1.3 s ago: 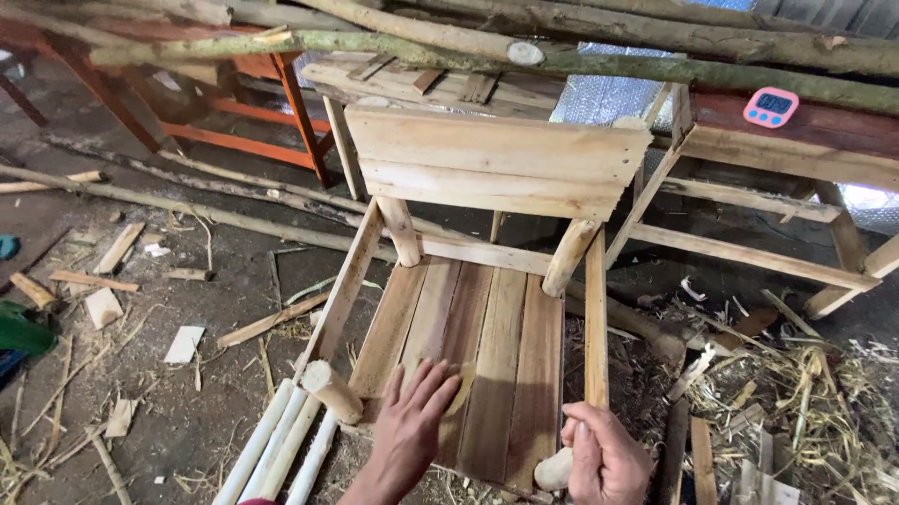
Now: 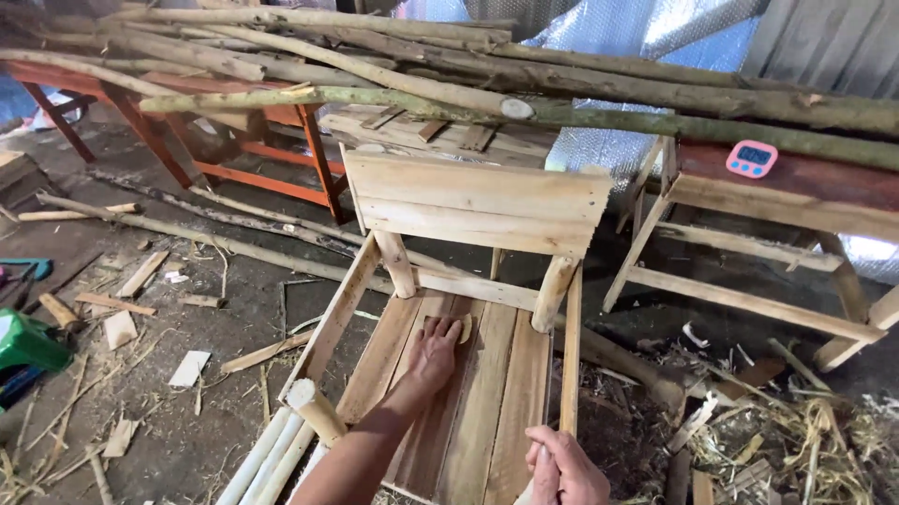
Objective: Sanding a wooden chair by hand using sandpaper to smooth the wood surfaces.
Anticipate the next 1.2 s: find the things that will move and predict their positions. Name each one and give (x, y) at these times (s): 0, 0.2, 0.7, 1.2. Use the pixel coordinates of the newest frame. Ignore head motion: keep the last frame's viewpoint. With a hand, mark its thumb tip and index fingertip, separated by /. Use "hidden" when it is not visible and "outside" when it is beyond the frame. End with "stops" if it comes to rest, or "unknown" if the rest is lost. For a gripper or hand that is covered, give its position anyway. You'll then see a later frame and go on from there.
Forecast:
left hand: (453, 344)/(460, 323) (468, 337)/(463, 316) (483, 332)/(470, 310) (495, 340)/(461, 314)
right hand: (543, 451)/(528, 436) (545, 452)/(528, 439) (551, 465)/(536, 453) (540, 466)/(527, 447)

